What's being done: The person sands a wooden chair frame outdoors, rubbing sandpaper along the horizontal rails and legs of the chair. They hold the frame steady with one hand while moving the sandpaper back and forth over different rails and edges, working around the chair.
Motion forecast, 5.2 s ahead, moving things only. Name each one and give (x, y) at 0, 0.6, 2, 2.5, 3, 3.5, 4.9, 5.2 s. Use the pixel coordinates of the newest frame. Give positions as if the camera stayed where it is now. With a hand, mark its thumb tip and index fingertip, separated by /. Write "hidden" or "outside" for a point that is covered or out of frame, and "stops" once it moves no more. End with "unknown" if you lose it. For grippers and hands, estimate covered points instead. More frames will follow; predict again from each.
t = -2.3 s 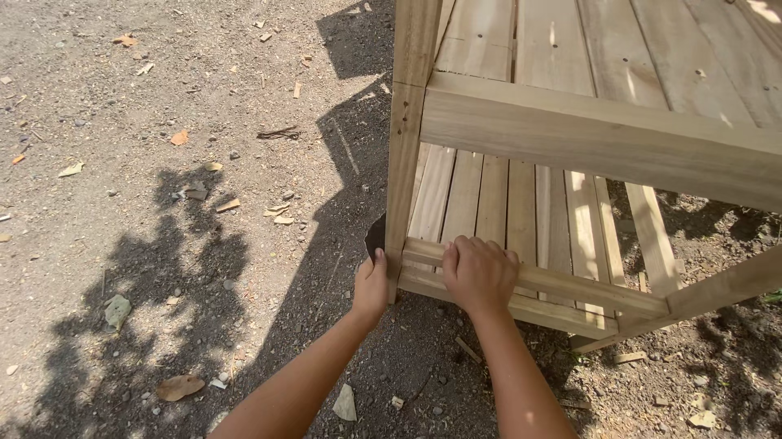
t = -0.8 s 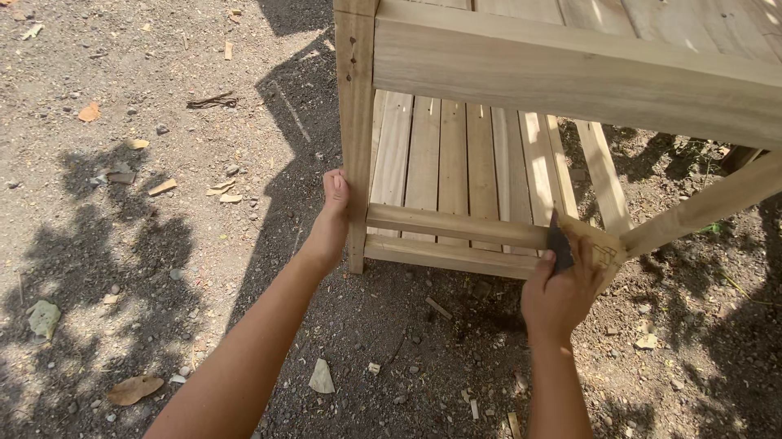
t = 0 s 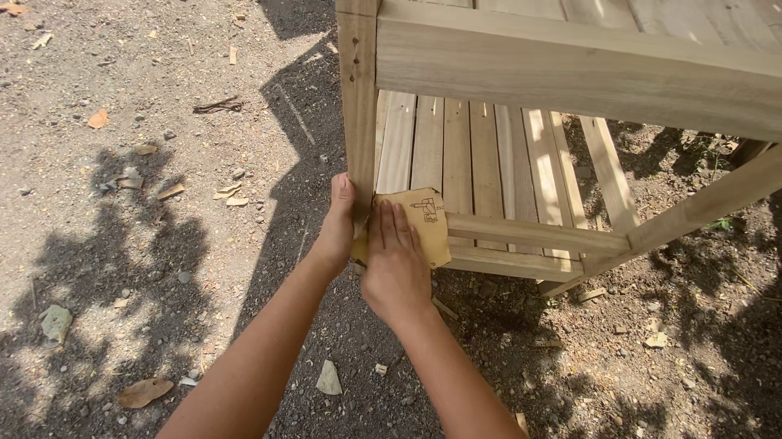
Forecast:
black sandpaper sheet with yellow backing: (415, 224) (428, 218) (451, 222) (429, 231) (439, 226) (460, 246) (532, 230) (540, 233)
left hand: (341, 178)/(363, 176) (341, 174)/(365, 177) (328, 180)/(342, 172) (331, 179)/(343, 173) (388, 236)/(376, 222) (463, 159)/(464, 159) (445, 215)/(422, 251) (445, 211)/(423, 245)
right hand: (368, 245)/(379, 194) (408, 245)/(400, 198) (419, 247)/(420, 209) (388, 254)/(389, 203) (394, 255)/(391, 212) (430, 273)/(417, 236) (518, 252)/(534, 227) (527, 250)/(544, 229)

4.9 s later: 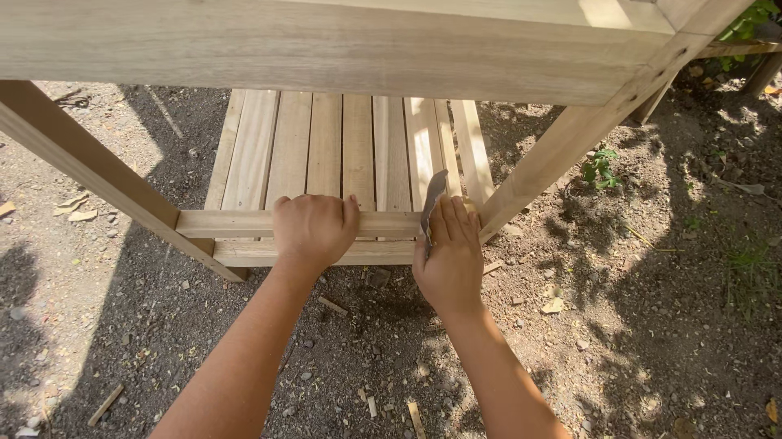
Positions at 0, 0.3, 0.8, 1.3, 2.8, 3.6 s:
black sandpaper sheet with yellow backing: (437, 205) (449, 207) (430, 202) (423, 219) (427, 221) (334, 228)
left hand: (349, 199)/(330, 239) (348, 195)/(330, 233) (344, 189)/(332, 226) (349, 190)/(335, 228) (264, 191)/(281, 181) (279, 204)/(291, 168)
right hand: (425, 230)/(440, 202) (437, 226)/(453, 203) (422, 227)/(436, 195) (414, 242)/(415, 208) (419, 233)/(430, 219) (336, 252)/(334, 226)

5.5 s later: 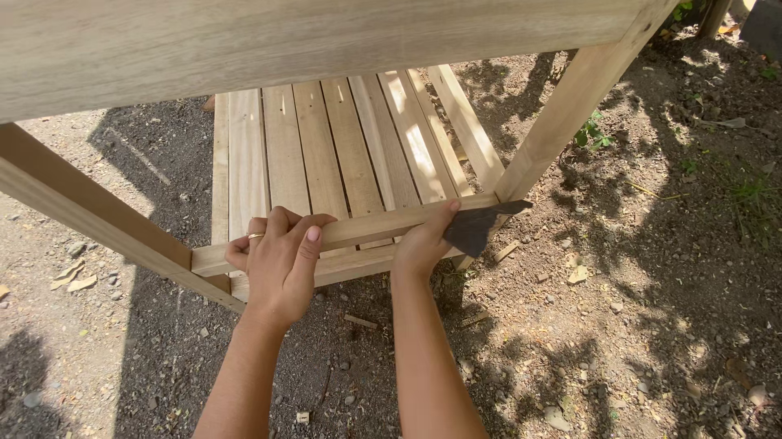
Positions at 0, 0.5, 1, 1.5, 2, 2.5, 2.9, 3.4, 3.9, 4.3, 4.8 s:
black sandpaper sheet with yellow backing: (479, 224) (488, 205) (295, 276) (267, 250) (272, 243) (300, 236) (327, 231) (260, 231) (273, 223) (271, 227) (265, 231)
left hand: (316, 229)/(329, 225) (274, 224)/(309, 200) (108, 264)/(118, 241) (170, 211)/(201, 207) (173, 208)/(194, 198) (170, 206)/(189, 193) (173, 208)/(194, 193) (173, 207)/(199, 199) stops
right hand: (417, 214)/(411, 203) (453, 196)/(448, 201) (275, 270)/(287, 249) (302, 246)/(262, 233) (314, 238)/(266, 239) (326, 233)/(276, 239) (335, 230)/(284, 236) (281, 236)/(229, 240) (269, 243)/(221, 242) (275, 246)/(223, 241) (278, 255)/(231, 237)

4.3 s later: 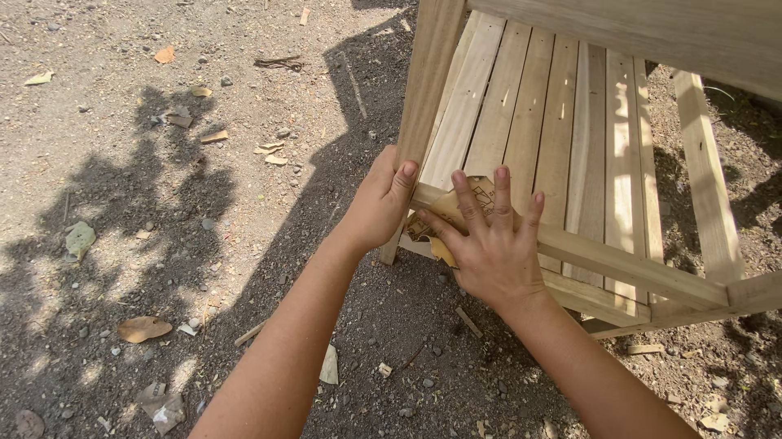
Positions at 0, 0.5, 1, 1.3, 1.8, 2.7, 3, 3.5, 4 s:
black sandpaper sheet with yellow backing: (452, 215) (443, 214) (461, 216) (646, 304) (465, 258) (435, 257) (566, 297) (503, 277) (456, 263)
left hand: (413, 161)/(416, 164) (412, 159)/(414, 164) (410, 159)/(413, 163) (407, 161)/(412, 154) (402, 163)/(404, 160) (401, 164)/(402, 163) (410, 218)/(399, 191) (397, 234)/(393, 202) (398, 233)/(389, 209)
right hand: (443, 231)/(410, 205) (439, 239)/(416, 205) (422, 228)/(448, 185) (583, 301)/(616, 272) (452, 272)/(463, 239) (407, 259)/(419, 230) (528, 294)/(539, 270) (477, 284)/(480, 256) (437, 273)/(443, 244)

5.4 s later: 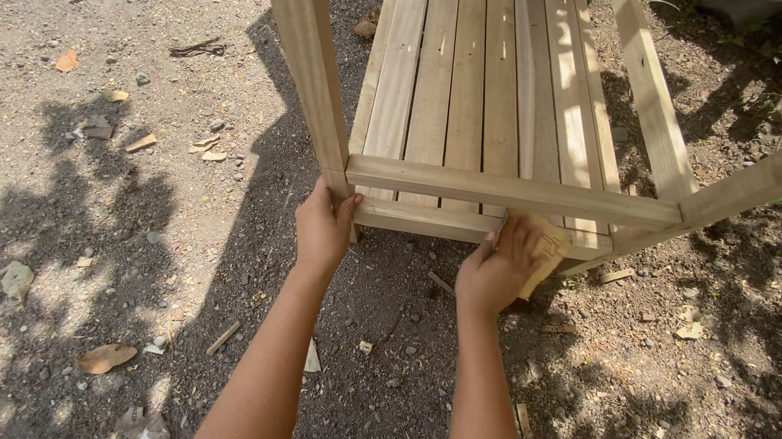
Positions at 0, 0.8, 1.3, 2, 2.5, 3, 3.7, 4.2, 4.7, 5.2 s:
black sandpaper sheet with yellow backing: (535, 250) (403, 217) (399, 219) (401, 204) (374, 206) (370, 206) (273, 247) (340, 216) (329, 205) (309, 181)
left hand: (356, 196)/(343, 182) (355, 195)/(343, 179) (357, 193)/(348, 179) (325, 179)/(345, 186) (326, 182)/(351, 190) (323, 181)/(356, 185) (260, 231)/(266, 227) (350, 214)/(327, 191) (339, 209)/(337, 193) (326, 203)/(340, 208)
right hand: (484, 235)/(502, 216) (378, 241)/(377, 202) (380, 236)/(381, 198) (364, 197)/(370, 186) (340, 202)/(335, 195) (342, 203)/(339, 189) (372, 240)/(370, 221) (382, 231)/(388, 183) (378, 234)/(382, 182) (384, 238)/(383, 182)

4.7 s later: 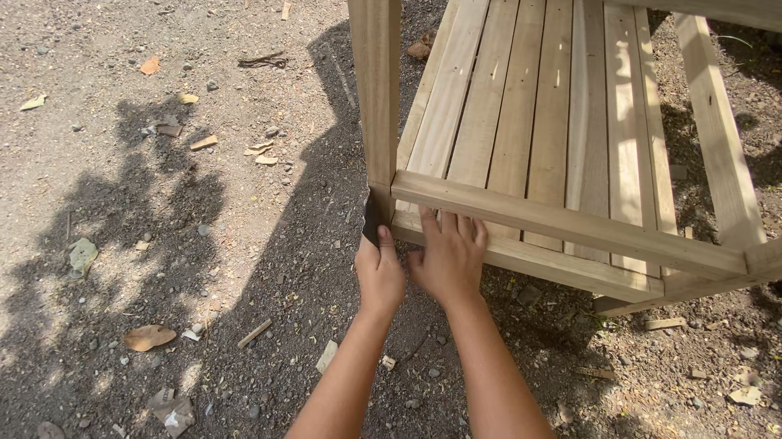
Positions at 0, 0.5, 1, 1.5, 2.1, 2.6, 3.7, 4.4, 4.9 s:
black sandpaper sheet with yellow backing: (371, 219) (354, 194) (362, 213) (350, 196) (348, 200) (355, 225) (344, 226) (375, 243) (377, 247)
left hand: (381, 225)/(380, 209) (368, 217)/(381, 223) (366, 219)/(383, 233) (356, 204)/(374, 217) (352, 225)/(369, 244) (363, 227)/(376, 242) (360, 214)/(377, 206) (363, 234)/(378, 225) (363, 231)/(375, 223)
right hand: (416, 253)/(425, 202) (421, 258)/(426, 202) (420, 256)/(426, 202) (422, 258)/(424, 200) (423, 260)/(425, 203) (424, 258)/(425, 201) (432, 263)/(422, 206) stops

